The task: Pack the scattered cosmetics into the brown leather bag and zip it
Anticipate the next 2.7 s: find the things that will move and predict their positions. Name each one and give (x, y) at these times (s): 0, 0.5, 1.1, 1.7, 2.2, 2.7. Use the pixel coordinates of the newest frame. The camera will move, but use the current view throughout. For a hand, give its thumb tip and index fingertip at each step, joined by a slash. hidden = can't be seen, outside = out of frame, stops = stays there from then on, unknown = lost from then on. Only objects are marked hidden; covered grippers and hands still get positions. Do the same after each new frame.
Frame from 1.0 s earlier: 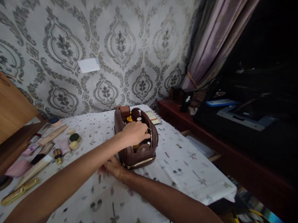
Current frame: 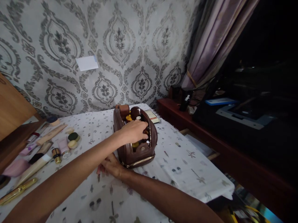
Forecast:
left hand: (146, 136)/(144, 133) (143, 136)/(143, 131) (107, 139)/(112, 139) (79, 151)/(83, 151) (77, 151)/(81, 151) (76, 152)/(81, 152)
right hand: (95, 158)/(96, 163) (94, 157)/(96, 163) (93, 155)/(97, 162) (75, 171)/(70, 174) unknown

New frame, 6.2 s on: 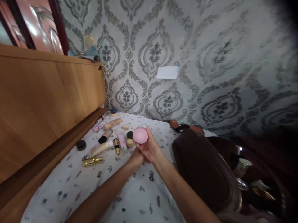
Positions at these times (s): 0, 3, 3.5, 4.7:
round pink jar: (140, 135) (138, 145) stops
beige jar with blue lid: (114, 112) (113, 113) (131, 128) (140, 146)
right hand: (143, 125)/(138, 130) (110, 112)/(115, 110) (130, 124)/(131, 125) (144, 142)/(141, 137)

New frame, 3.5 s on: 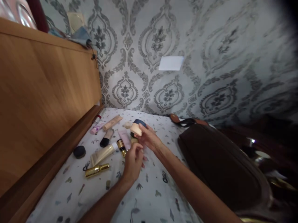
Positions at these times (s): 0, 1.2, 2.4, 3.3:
beige jar with blue lid: (138, 128) (162, 153) outside (251, 147)
left hand: (142, 149)/(142, 149) (154, 155)/(150, 147) (191, 187)/(186, 175) (202, 191)/(210, 188)
right hand: (138, 124)/(138, 124) (161, 145)/(153, 137) outside/(275, 129) (239, 156)/(221, 142)

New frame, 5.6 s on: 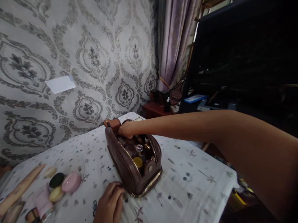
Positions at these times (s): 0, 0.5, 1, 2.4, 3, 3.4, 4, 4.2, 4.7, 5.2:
round pink jar: (71, 183) (71, 183) (71, 183) (75, 184) (78, 187) (77, 186) (79, 189) (79, 189) (78, 190) (80, 189)
left hand: (120, 195)/(126, 193) (121, 195)/(127, 194) (106, 190)/(112, 186) (78, 189)/(66, 177) (76, 190)/(71, 179) (64, 190)/(76, 179) (65, 190)/(78, 178) (65, 190)/(78, 178) (85, 194)/(76, 178) (87, 194)/(77, 179)

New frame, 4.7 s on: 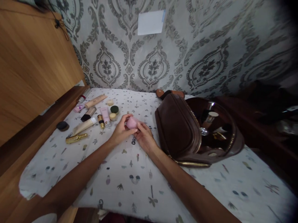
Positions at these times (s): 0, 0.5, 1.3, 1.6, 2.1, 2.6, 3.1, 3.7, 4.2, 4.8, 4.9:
round pink jar: (131, 123) (134, 123) (203, 127) (268, 105) (217, 108) (211, 111) hidden hidden (196, 124) stops
left hand: (137, 128)/(132, 115) (136, 130)/(133, 116) (139, 134)/(133, 121) (143, 134)/(139, 123) (141, 136)/(141, 129) (142, 137)/(144, 133) (141, 137)/(144, 134) (141, 138)/(144, 135) (143, 138)/(144, 135) (132, 126)/(135, 127) (126, 121)/(129, 121)
right hand: (138, 122)/(137, 122) (137, 122)/(134, 120) (192, 134)/(177, 116) (248, 114)/(228, 99) (210, 112)/(207, 103) (209, 113)/(201, 110) (194, 125)/(188, 118) (196, 123)/(190, 119) (219, 102)/(212, 108) (131, 138)/(138, 147) (126, 131)/(135, 140)

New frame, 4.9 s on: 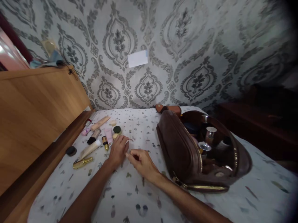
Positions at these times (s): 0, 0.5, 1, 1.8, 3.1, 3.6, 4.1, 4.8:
small jar with dark green lid: (117, 131) (117, 131) (118, 130) (133, 144) (133, 148) (139, 143) (213, 157) (238, 166)
left hand: (127, 142)/(130, 142) (117, 133)/(115, 127) (119, 130)/(118, 126) (128, 145)/(129, 139) (127, 142)/(130, 141) (143, 159)/(146, 154) (196, 183)/(212, 176) (191, 178)/(208, 169)
right hand: (125, 154)/(135, 162) (126, 156)/(133, 165) (128, 153)/(132, 163) (131, 149)/(133, 144) (132, 152)/(133, 145) (143, 150)/(142, 137) (227, 174)/(212, 142) (243, 183)/(241, 152)

